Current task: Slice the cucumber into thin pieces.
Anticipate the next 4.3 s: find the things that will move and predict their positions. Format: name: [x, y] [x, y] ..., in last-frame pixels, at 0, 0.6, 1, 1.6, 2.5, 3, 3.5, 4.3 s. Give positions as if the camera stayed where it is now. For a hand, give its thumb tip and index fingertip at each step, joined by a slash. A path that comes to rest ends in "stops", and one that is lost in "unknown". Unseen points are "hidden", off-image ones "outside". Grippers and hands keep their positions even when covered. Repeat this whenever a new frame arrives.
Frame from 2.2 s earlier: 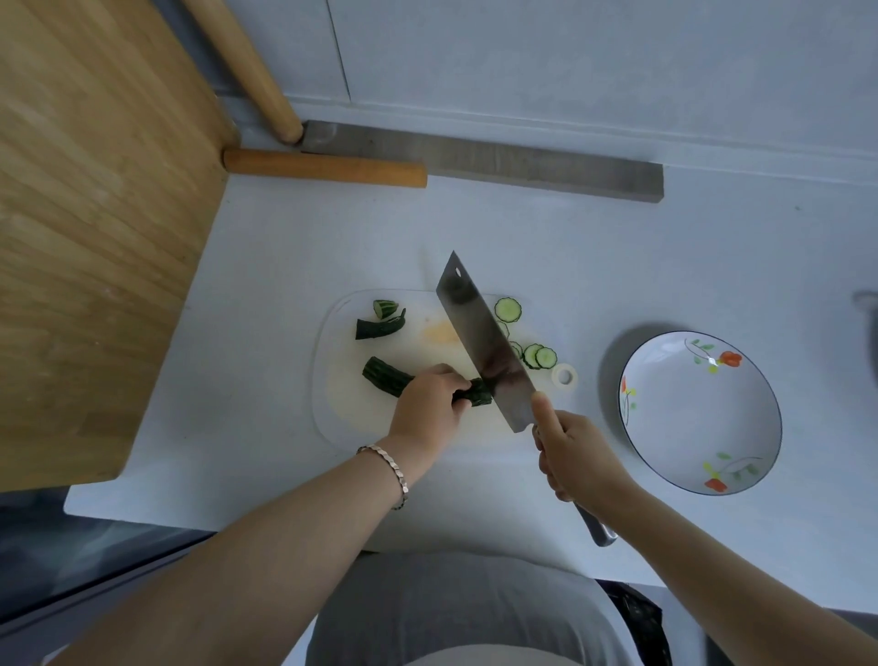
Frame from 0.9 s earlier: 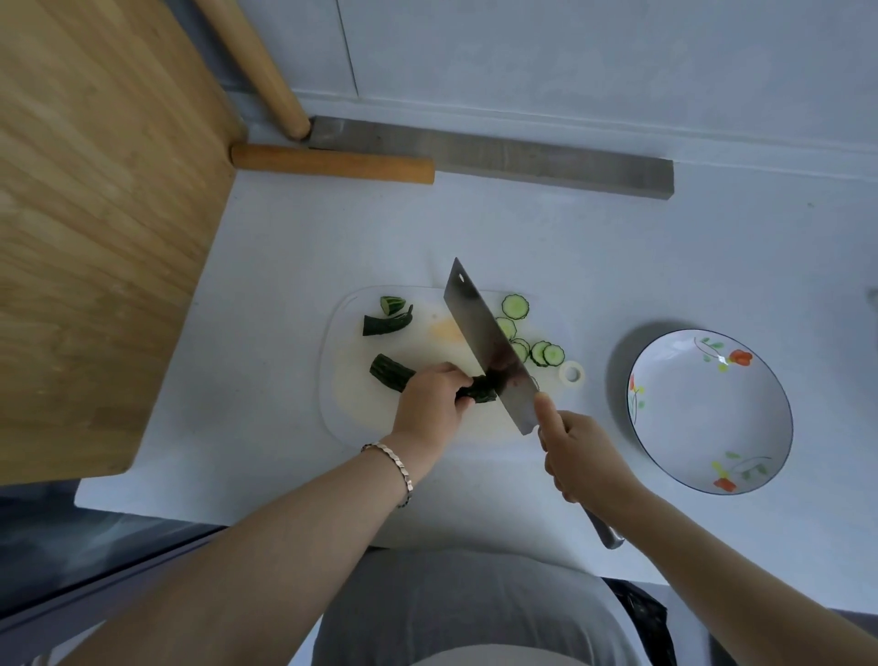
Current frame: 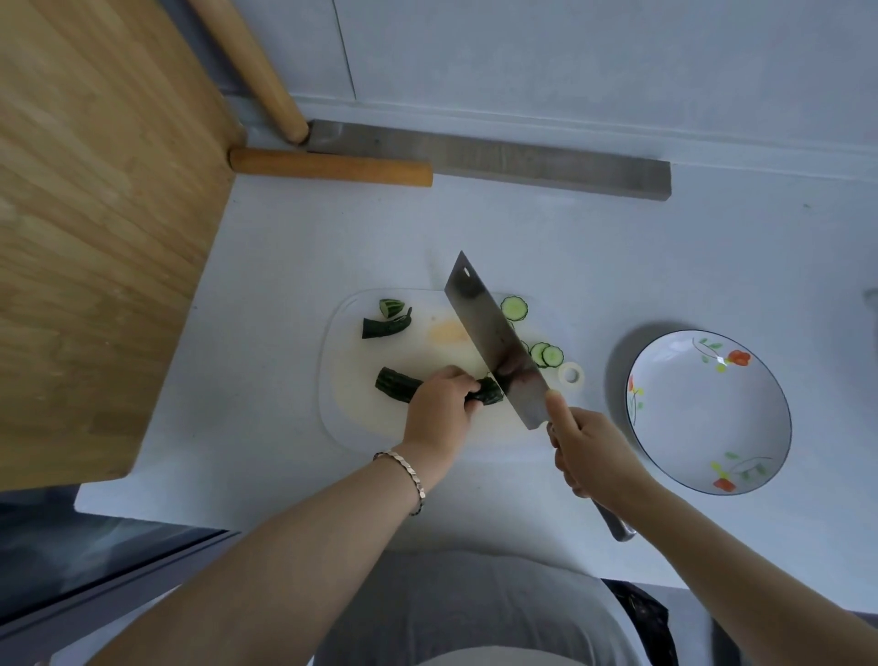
steel cleaver: [501, 345] [492, 366] [504, 353] [498, 366] [488, 363] [506, 349] [497, 368] [483, 366]
right hand: [542, 391]/[558, 435] [530, 409]/[559, 450] [544, 398]/[567, 442] [536, 409]/[560, 455] [528, 407]/[554, 450] [541, 394]/[561, 441] [537, 408]/[562, 456] [523, 414]/[547, 456]

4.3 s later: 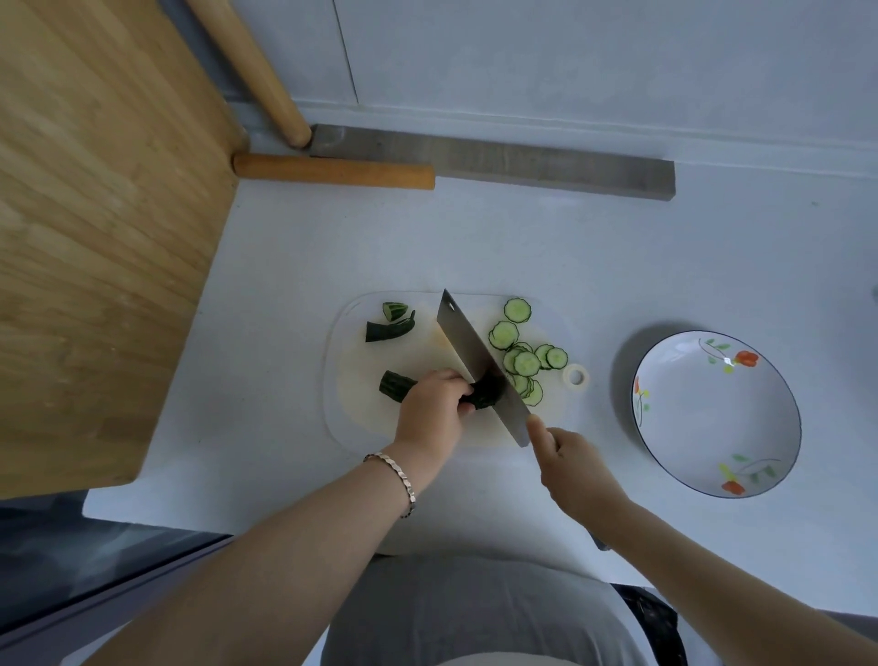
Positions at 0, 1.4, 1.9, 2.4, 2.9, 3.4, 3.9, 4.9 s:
steel cleaver: [487, 369] [522, 398] [517, 391] [551, 363] [523, 407] [540, 318] [557, 310] [522, 331]
long dark green cucumber: [434, 393] hidden [430, 400] [438, 393] [400, 410] [401, 412] [401, 412] [422, 399]
round cucumber slice: hidden hidden hidden [459, 373] [459, 373] [457, 373] [492, 362] [492, 362]
left hand: [468, 399]/[470, 388] [580, 369]/[584, 311] [521, 301]/[519, 275] [477, 400]/[471, 373] [439, 409]/[434, 392] [452, 370]/[439, 365] [419, 307]/[425, 306] [453, 396]/[457, 370]
right hand: [528, 417]/[552, 459] [564, 412]/[585, 389] [584, 417]/[611, 408] [599, 400]/[622, 453] [580, 439]/[609, 481] [589, 360]/[610, 408] [608, 357]/[626, 408] [563, 372]/[581, 423]

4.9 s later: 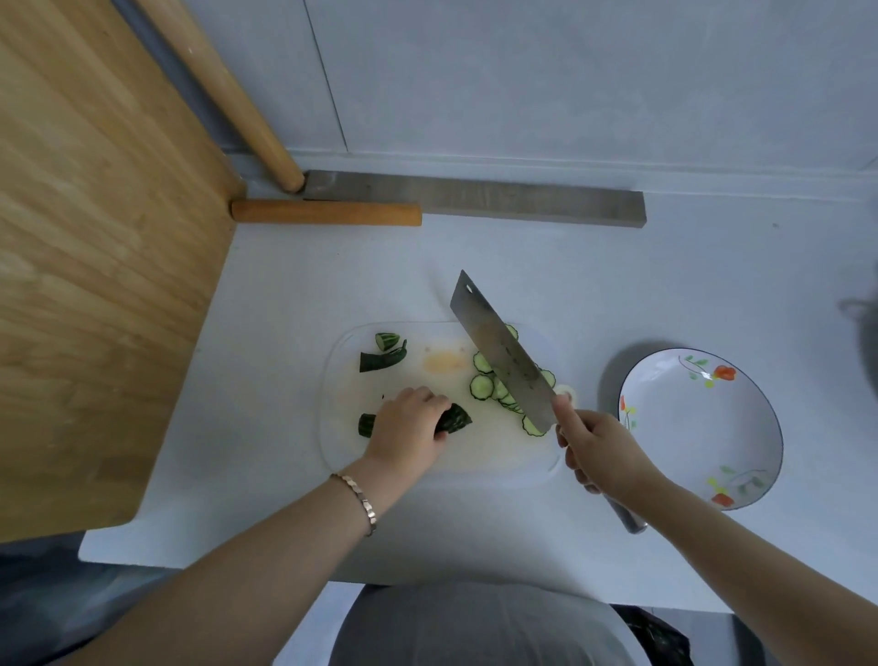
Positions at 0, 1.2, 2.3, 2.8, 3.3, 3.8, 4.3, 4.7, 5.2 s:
steel cleaver: [508, 356] [476, 391] [474, 390] [479, 380] [469, 388] [490, 379] [474, 388] [486, 381] [475, 387]
long dark green cucumber: [416, 426] [426, 416] stops
right hand: [548, 393]/[568, 442] [516, 427]/[548, 467] [516, 432]/[541, 473] [523, 421]/[547, 465] [508, 424]/[536, 465] [532, 422]/[556, 462] [515, 426]/[541, 467] [528, 423]/[550, 464] [515, 427]/[538, 467]

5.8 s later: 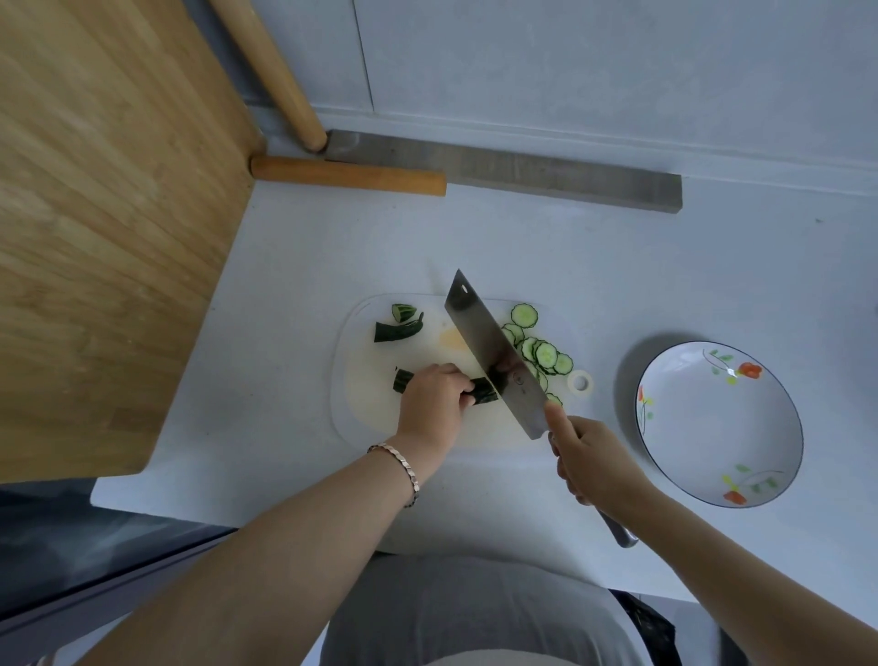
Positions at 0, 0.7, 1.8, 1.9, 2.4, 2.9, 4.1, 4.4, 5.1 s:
long dark green cucumber: [444, 389] [443, 388] [449, 389] [450, 389] [448, 389] [449, 388] [462, 387] stops

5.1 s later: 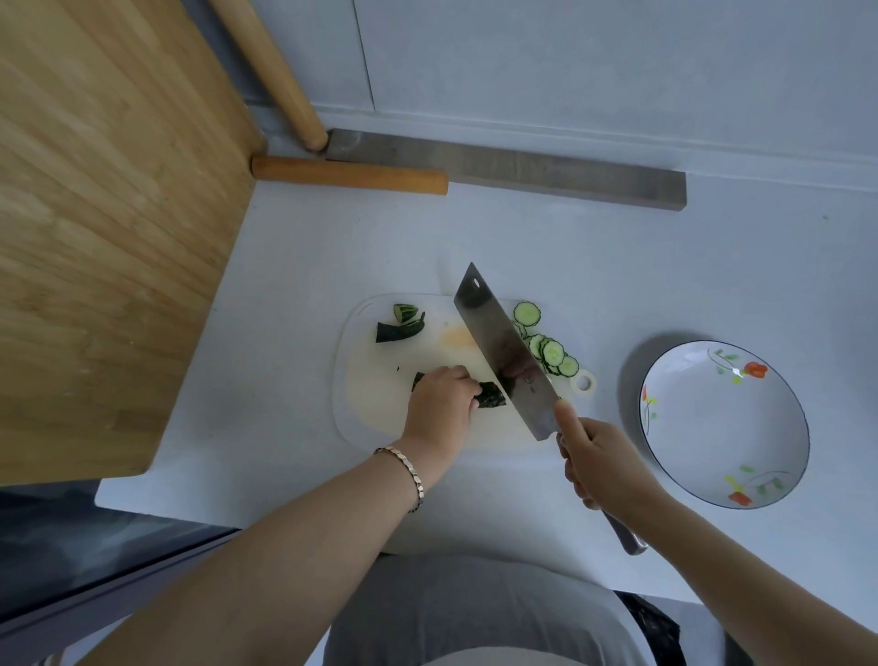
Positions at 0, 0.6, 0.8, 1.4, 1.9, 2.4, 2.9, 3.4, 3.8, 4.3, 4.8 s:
steel cleaver: [509, 356] [491, 363] [506, 356] [501, 364] [512, 347] [518, 382] [521, 394] [527, 395] [652, 285] [709, 255] [663, 253]
left hand: [472, 392]/[477, 383] [461, 413]/[466, 409] [462, 411]/[468, 407] [461, 418]/[468, 409] [479, 389]/[478, 384] [543, 401]/[536, 336] [542, 367]/[531, 319] [501, 343]/[518, 294] [546, 236]/[557, 221] [611, 309]/[610, 289] [516, 326]/[521, 297]
right hand: [552, 401]/[570, 447] [528, 410]/[557, 451] [539, 399]/[554, 447] [542, 409]/[561, 458] [547, 395]/[564, 440] [546, 413]/[583, 419] [555, 424]/[583, 410] [588, 432]/[611, 422] [690, 339]/[699, 384] [722, 314]/[734, 361] [687, 315]/[714, 364]

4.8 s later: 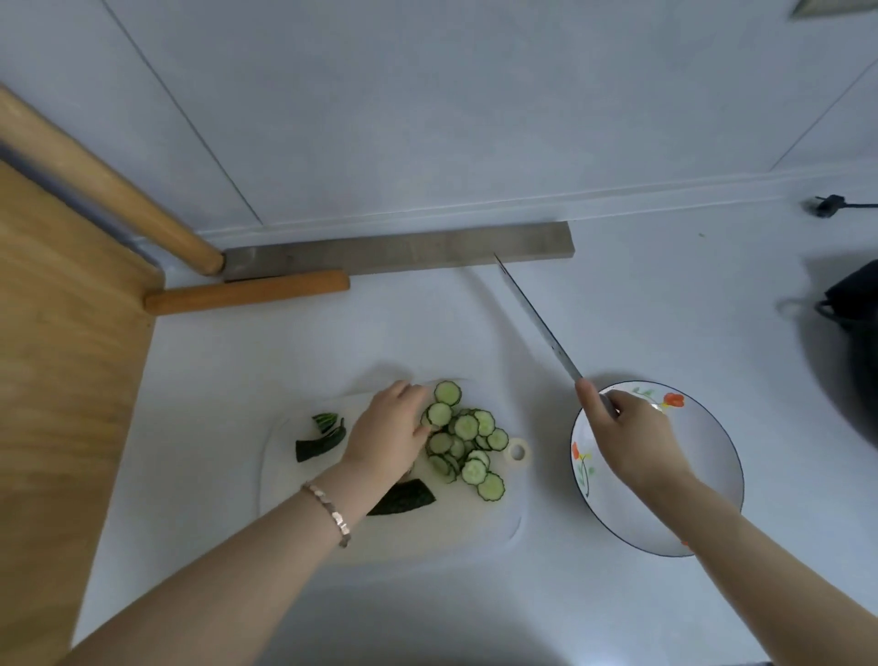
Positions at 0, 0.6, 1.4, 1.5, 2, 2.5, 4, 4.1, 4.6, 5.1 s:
steel cleaver: [542, 324] [411, 485] [441, 452] [434, 459] [423, 471] [413, 471] [419, 465] [416, 470] [420, 478] [419, 467]
long dark green cucumber: [402, 499] [339, 536] [399, 498] [398, 498] [396, 498] [391, 497] [390, 503] stops
left hand: [430, 418]/[431, 385] [337, 597]/[340, 549] [404, 501]/[405, 476] [404, 501]/[403, 478] [406, 500]/[408, 480] [405, 499]/[407, 482] [394, 502]/[400, 489] [394, 505]/[400, 492] [394, 502]/[400, 491] [395, 498]/[396, 484]
right hand: [579, 380]/[614, 426] [460, 517]/[489, 570] [488, 488]/[521, 548] [482, 497]/[517, 552] [470, 504]/[509, 552] [461, 508]/[501, 549] [468, 505]/[500, 548] [466, 507]/[498, 556] [465, 518]/[504, 560] [468, 510]/[500, 558]

